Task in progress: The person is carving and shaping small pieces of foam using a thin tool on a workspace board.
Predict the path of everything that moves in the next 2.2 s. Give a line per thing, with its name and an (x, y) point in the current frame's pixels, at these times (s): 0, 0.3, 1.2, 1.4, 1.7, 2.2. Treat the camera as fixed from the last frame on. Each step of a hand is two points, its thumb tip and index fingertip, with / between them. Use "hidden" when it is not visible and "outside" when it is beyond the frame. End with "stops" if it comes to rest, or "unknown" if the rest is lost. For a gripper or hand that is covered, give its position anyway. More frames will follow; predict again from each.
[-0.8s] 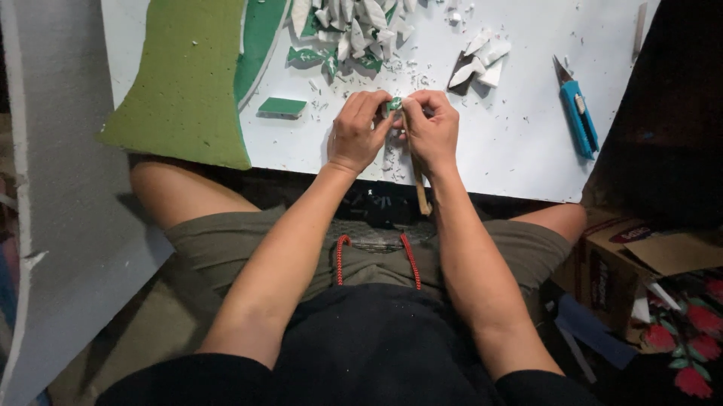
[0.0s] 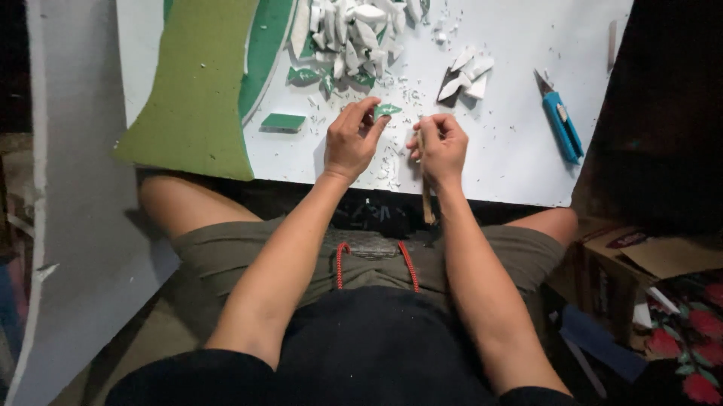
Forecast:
thin wooden-handled carving tool: (425, 180) (424, 175) (422, 167) stops
green and white foam leaf: (387, 109) (375, 72) hidden hidden hidden hidden
green and white foam leaf: (450, 88) (450, 88) (460, 80) (450, 80) (418, 93) (407, 107)
left hand: (389, 117)/(379, 102) (377, 78)/(370, 56) (454, 95)/(451, 81) (453, 87)/(449, 74) (412, 98)/(409, 89) (401, 109)/(392, 87)
right hand: (425, 116)/(420, 127) (424, 115)/(418, 125) (451, 112)/(441, 118) (452, 113)/(443, 120) (449, 110)/(440, 115) (440, 108)/(432, 114)

